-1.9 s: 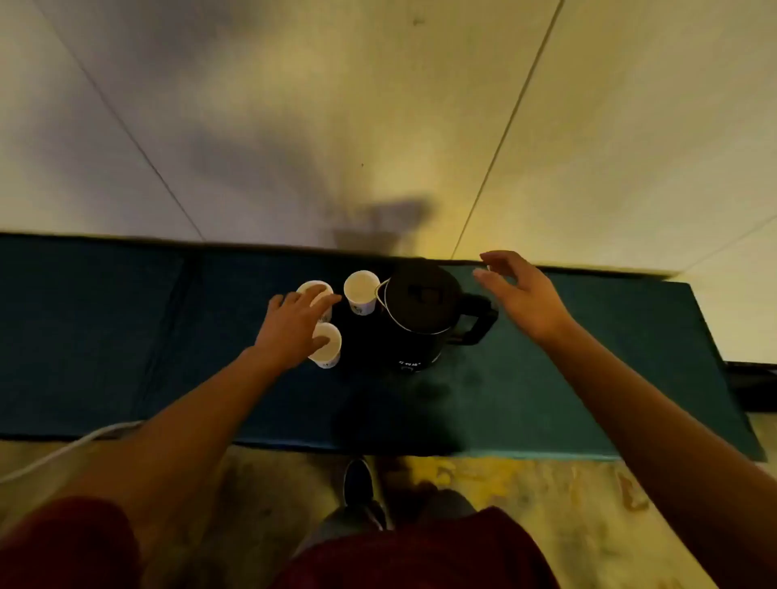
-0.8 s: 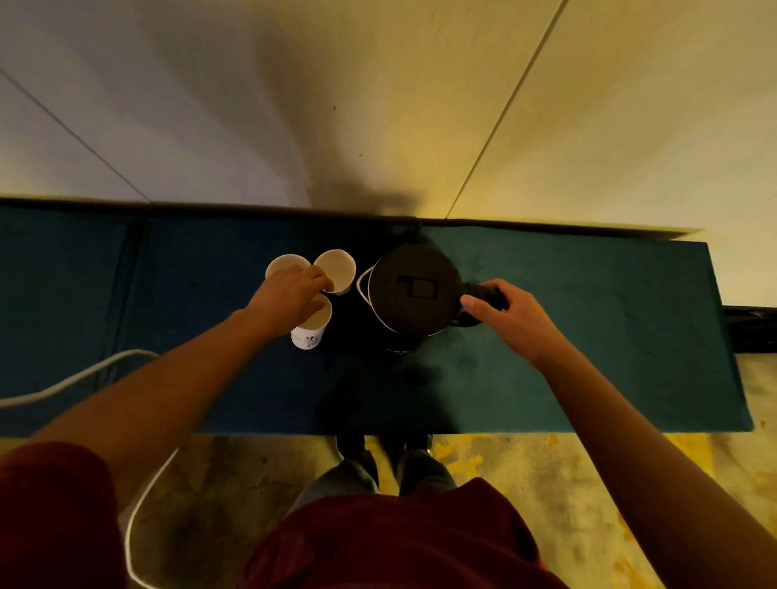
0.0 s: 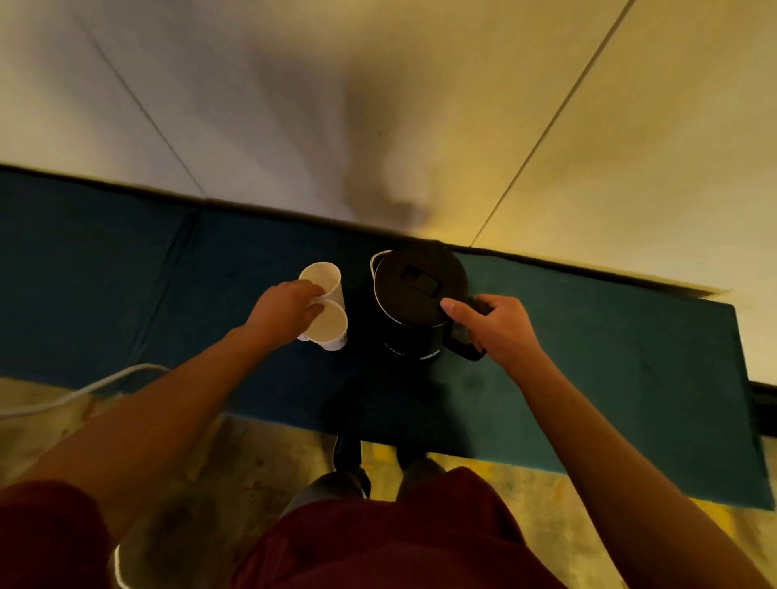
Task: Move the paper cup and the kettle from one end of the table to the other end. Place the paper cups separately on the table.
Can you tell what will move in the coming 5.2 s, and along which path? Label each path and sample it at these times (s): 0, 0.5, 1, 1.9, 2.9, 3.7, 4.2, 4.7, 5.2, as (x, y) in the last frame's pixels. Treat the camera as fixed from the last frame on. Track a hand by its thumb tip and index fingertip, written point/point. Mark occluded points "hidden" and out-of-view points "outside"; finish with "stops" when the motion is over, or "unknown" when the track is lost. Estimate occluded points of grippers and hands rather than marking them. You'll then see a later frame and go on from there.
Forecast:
black electric kettle: (419, 301) (382, 309) outside outside outside outside stops
white paper cup: (322, 282) (269, 323) outside outside outside outside outside outside outside
white paper cup: (293, 336) (282, 389) outside outside outside outside outside outside outside
white paper cup: (327, 325) (304, 359) outside outside outside outside outside outside outside
left hand: (319, 301)/(320, 286) (281, 353)/(276, 327) outside outside outside outside outside outside outside
right hand: (443, 298)/(476, 327) (416, 299)/(448, 316) outside outside outside outside outside outside outside

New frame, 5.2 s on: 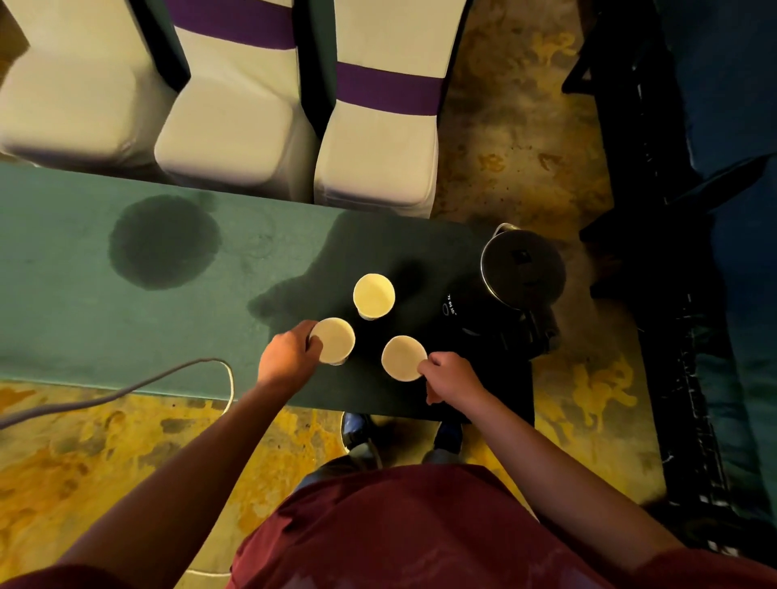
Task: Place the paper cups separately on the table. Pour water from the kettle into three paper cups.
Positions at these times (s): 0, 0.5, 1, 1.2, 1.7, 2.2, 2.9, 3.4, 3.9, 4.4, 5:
black electric kettle: (507, 289) (507, 289) (507, 289) (511, 285) (531, 316) (509, 375) (513, 381) (514, 382) (513, 380) (505, 377) (518, 362)
white paper cup: (404, 358) (406, 359) (410, 361) (419, 359) (432, 352) (425, 355) (424, 353) (425, 351) (424, 350) (422, 349) (428, 366)
left hand: (315, 340)/(319, 328) (331, 348)/(322, 354) (387, 363)/(379, 390) (393, 359)/(392, 384) (407, 352)/(408, 377) (405, 352)/(402, 374) (410, 351)/(400, 340) (408, 349)/(403, 335) stops
right hand: (423, 366)/(424, 379) (470, 351)/(478, 367) (540, 316)/(525, 331) (539, 309)/(523, 333) (590, 304)/(599, 342) (549, 357)/(567, 389) (543, 361)/(562, 392) (536, 359)/(557, 392) (533, 359)/(555, 388) (542, 360)/(561, 393) (573, 351)/(572, 368)

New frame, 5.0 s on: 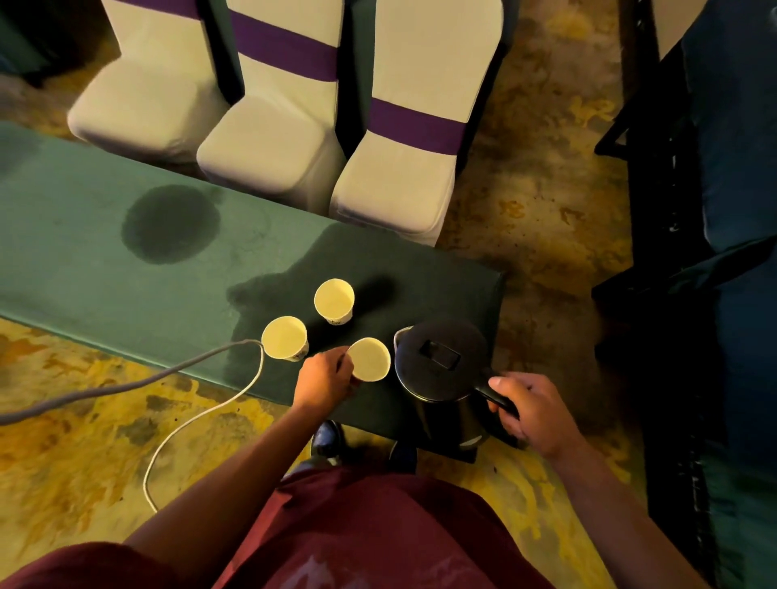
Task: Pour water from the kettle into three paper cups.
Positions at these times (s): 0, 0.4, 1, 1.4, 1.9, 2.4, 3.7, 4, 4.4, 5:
black electric kettle: (444, 380) (447, 364) (406, 311) (386, 305) (381, 305) (377, 301) (378, 303) (382, 306) (389, 307) (395, 314)
right hand: (487, 374)/(486, 391) (495, 363)/(494, 389) (440, 300)/(442, 327) (417, 294)/(426, 321) (405, 285)/(418, 315) (393, 273)/(409, 304) (389, 271)/(401, 300) (396, 276)/(414, 307) (416, 287)/(430, 319) (425, 286)/(439, 311)

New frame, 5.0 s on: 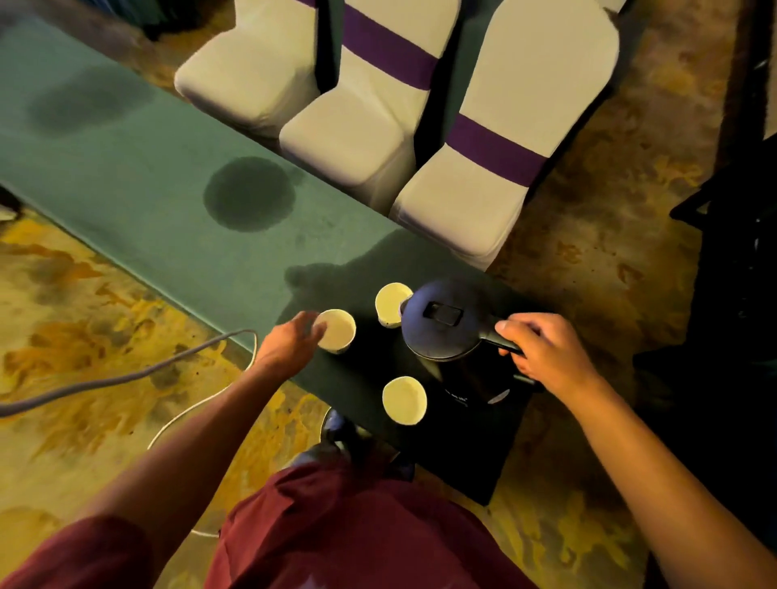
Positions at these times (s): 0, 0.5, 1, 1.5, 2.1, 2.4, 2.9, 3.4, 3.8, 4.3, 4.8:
black electric kettle: (455, 340) (433, 338) (422, 342) (420, 344) (416, 343) (420, 342) (422, 344) (416, 344) (420, 341) (477, 327) (519, 289)
white paper cup: (335, 330) (341, 337) (350, 346) (348, 345) (347, 344) (348, 344) (349, 344) (348, 345) (350, 346) (336, 345) (337, 346)
left hand: (324, 322)/(317, 317) (325, 338)/(332, 324) (333, 343)/(339, 335) (333, 338)/(342, 336) (332, 336)/(341, 334) (333, 337)/(343, 337) (334, 338)/(342, 335) (333, 339)/(340, 336) (331, 339)/(340, 333) (315, 343)/(324, 335) (317, 343)/(323, 335)
right hand: (494, 321)/(503, 350) (461, 316)/(475, 341) (442, 322)/(461, 342) (420, 319)/(449, 341) (410, 314)/(436, 337) (410, 314)/(435, 338) (411, 317)/(436, 339) (425, 320)/(445, 342) (440, 320)/(458, 344) (524, 307)/(517, 323) (555, 295)/(532, 313)

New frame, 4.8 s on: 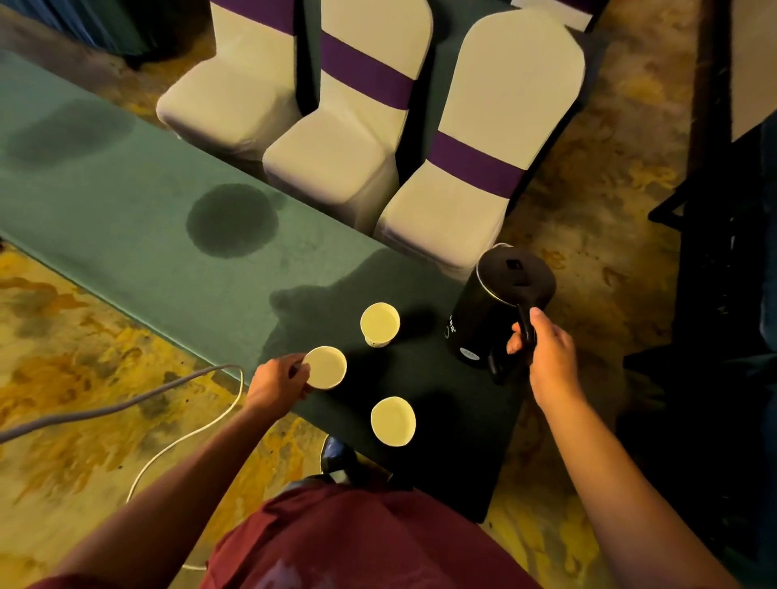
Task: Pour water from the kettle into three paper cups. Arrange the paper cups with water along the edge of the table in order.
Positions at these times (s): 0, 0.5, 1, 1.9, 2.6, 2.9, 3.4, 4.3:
black electric kettle: (500, 304) (502, 323) stops
white paper cup: (393, 421) (393, 421) (393, 421) (393, 398) stops
left hand: (304, 367)/(310, 358) (305, 366)/(310, 354) (305, 365)/(310, 353) (303, 365)/(312, 351) (305, 362)/(307, 351) (275, 348)/(286, 347) (273, 348)/(295, 354) (302, 345)/(315, 355)
right hand: (534, 310)/(513, 328) (526, 353)/(508, 357) (446, 394)/(455, 374) (416, 391)/(412, 394) (427, 382)/(425, 376) (427, 356)/(423, 345) (337, 368)/(347, 343) (344, 363)/(337, 346)

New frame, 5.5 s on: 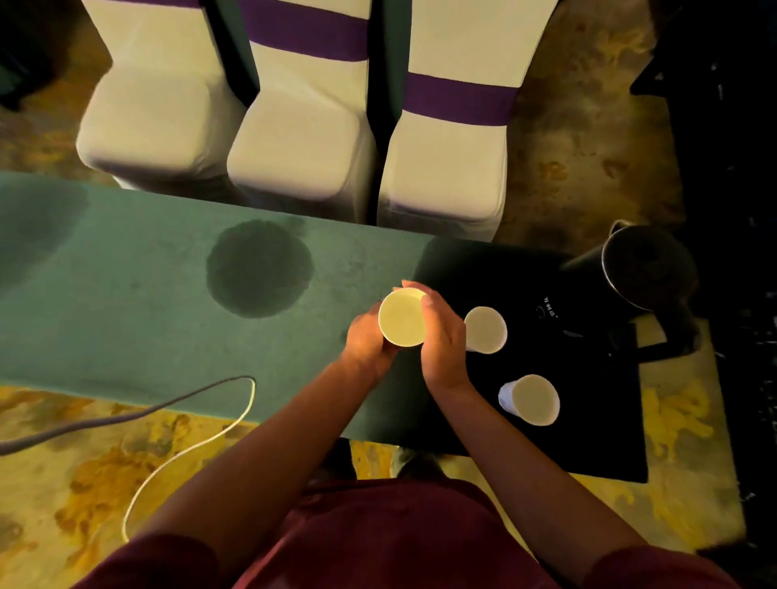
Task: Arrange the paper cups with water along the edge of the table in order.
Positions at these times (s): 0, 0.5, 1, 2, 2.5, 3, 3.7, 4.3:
white paper cup: (404, 317) (371, 266) stops
white paper cup: (531, 400) (531, 400) (531, 400) (531, 400) (531, 400) (525, 396) (544, 395) (452, 382)
left hand: (406, 315)/(404, 311) (368, 267)/(369, 262) (347, 256)/(358, 257) (394, 341)/(407, 346) (469, 408)/(479, 401) (485, 398)/(504, 389) (541, 380)/(545, 382) (450, 365)/(457, 360)
right hand: (427, 298)/(404, 291) (387, 248)/(372, 245) (387, 246)/(374, 245) (525, 317)/(510, 300) (569, 403)/(563, 382) (552, 393)/(543, 374) (577, 383)/(557, 373) (478, 365)/(455, 353)

